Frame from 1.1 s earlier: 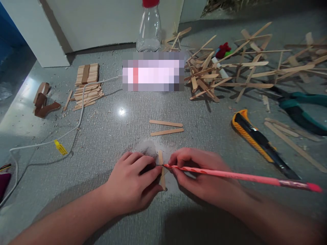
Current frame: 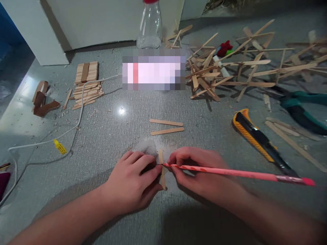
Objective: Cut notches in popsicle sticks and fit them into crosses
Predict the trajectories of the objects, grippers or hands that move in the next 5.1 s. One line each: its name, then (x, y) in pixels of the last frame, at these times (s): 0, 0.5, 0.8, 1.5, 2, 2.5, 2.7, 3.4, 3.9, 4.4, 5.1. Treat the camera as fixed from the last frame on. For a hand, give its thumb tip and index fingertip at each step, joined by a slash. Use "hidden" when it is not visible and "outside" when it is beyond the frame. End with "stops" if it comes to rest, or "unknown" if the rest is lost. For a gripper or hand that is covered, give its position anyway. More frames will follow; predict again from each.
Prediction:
red pencil: (231, 173) (232, 172) (230, 172) (233, 177) (231, 179) (232, 179) (232, 179) (237, 179) (236, 179) (235, 179) (237, 173)
right hand: (173, 164)/(177, 170) (173, 163)/(177, 170) (172, 164)/(176, 170) (172, 163)/(174, 169) (171, 162)/(171, 167) (172, 163)/(172, 167) (172, 163)/(172, 167) (175, 168)/(180, 175) (175, 169)/(182, 176) stops

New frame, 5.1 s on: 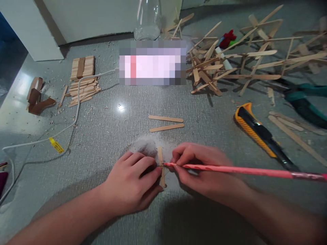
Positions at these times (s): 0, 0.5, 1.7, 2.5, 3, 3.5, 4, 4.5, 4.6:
red pencil: (239, 170) (234, 188) (238, 183) (238, 183) (238, 184) (246, 175) (243, 179) stops
clear plastic set square: (152, 167) (152, 166) (153, 155) stops
left hand: (164, 186)/(161, 172) (159, 180)/(162, 172) (160, 171)/(159, 164) (164, 176)/(160, 165) (164, 175)/(160, 164) stops
right hand: (172, 163)/(182, 171) (173, 159)/(166, 160) (174, 157)/(168, 160) (175, 158)/(168, 161) (175, 158)/(169, 161) (176, 161)/(180, 166) (175, 163)/(185, 172) stops

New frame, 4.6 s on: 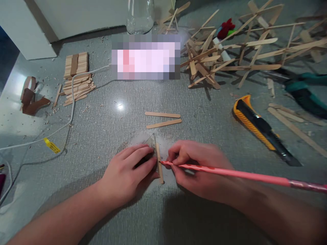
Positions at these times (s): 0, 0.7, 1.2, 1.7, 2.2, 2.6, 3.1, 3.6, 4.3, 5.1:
red pencil: (239, 174) (236, 171) (237, 170) (236, 170) (236, 169) (236, 169) (245, 164) (230, 192) (179, 164) (165, 108)
wooden popsicle stick: (160, 163) (160, 163) (160, 163) (160, 163) (160, 163) (160, 163) (160, 163) (160, 167) (156, 166) (147, 160)
clear plastic set square: (150, 152) (150, 151) (150, 151) (150, 152) (150, 151) (150, 152) (144, 148) (141, 143) (134, 141) hidden
left hand: (161, 173)/(158, 160) (160, 173)/(157, 161) (160, 173)/(157, 161) (160, 173)/(157, 160) (160, 173)/(157, 161) (160, 173)/(157, 160) (152, 162)/(152, 154) (159, 176)/(164, 167) (149, 165)/(154, 159) (147, 157)/(148, 145)
right hand: (174, 164)/(183, 170) (172, 161)/(180, 168) (173, 160)/(181, 167) (173, 159)/(181, 167) (173, 160)/(182, 169) (173, 160)/(181, 169) (173, 154)/(183, 162) (177, 153)/(176, 161) (168, 141)/(159, 139) (173, 110)/(178, 100)

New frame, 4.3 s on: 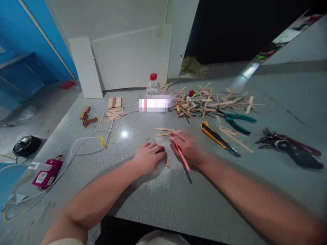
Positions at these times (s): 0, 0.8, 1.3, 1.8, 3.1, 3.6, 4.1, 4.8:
red pencil: (180, 151) (170, 128) (174, 125) stops
yellow and black utility knife: (218, 138) (218, 138) (209, 133) hidden (225, 139) (205, 129) (205, 130) (202, 134)
wooden popsicle stick: (167, 159) (160, 157) (158, 154) (163, 153) (163, 152) (167, 158) (167, 157) (167, 154)
left hand: (162, 158)/(165, 156) (160, 155)/(160, 147) (158, 153)/(158, 146) (159, 154)/(160, 147) (161, 155)/(160, 151) (161, 158)/(161, 158) (160, 159)/(161, 158) (161, 155)/(163, 154)
right hand: (173, 142)/(168, 141) (175, 129)/(177, 123) (192, 132)/(196, 126) unknown

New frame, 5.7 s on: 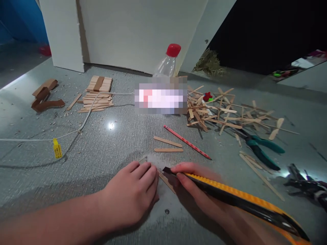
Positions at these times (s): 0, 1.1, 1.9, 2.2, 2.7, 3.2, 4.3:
yellow and black utility knife: (232, 197) (225, 203) (225, 203) (222, 204) (222, 204) (224, 203) (217, 207)
left hand: (161, 193)/(159, 176) (162, 190)/(162, 172) (162, 193)/(161, 173) (161, 192)/(161, 172) (161, 192)/(162, 172) (161, 191)/(162, 172) (167, 214)/(160, 173)
right hand: (177, 171)/(171, 174) (174, 177)/(169, 180) (174, 179)/(173, 183) (173, 180)/(171, 182) (175, 179)/(172, 181) (176, 178)/(172, 180) (175, 182)/(174, 185)

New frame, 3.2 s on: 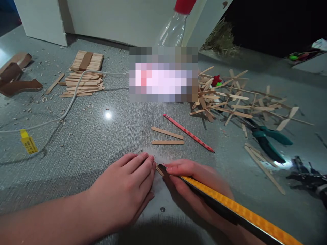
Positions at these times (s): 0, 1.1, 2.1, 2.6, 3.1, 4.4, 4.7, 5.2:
yellow and black utility knife: (230, 207) (222, 211) (225, 213) (231, 211) (228, 207) (222, 213) stops
left hand: (156, 188)/(157, 166) (161, 211)/(156, 168) (162, 210)/(156, 168) (161, 208)/(155, 169) (160, 208)/(156, 170) (166, 228)/(157, 170) (165, 227)/(155, 170) (164, 224)/(155, 171)
right hand: (173, 174)/(169, 177) (172, 178)/(171, 184) (176, 179)/(176, 188) (176, 180)/(177, 186) (173, 178)/(170, 180) (169, 178)/(167, 183) (170, 180)/(170, 187) (173, 181)/(172, 185)

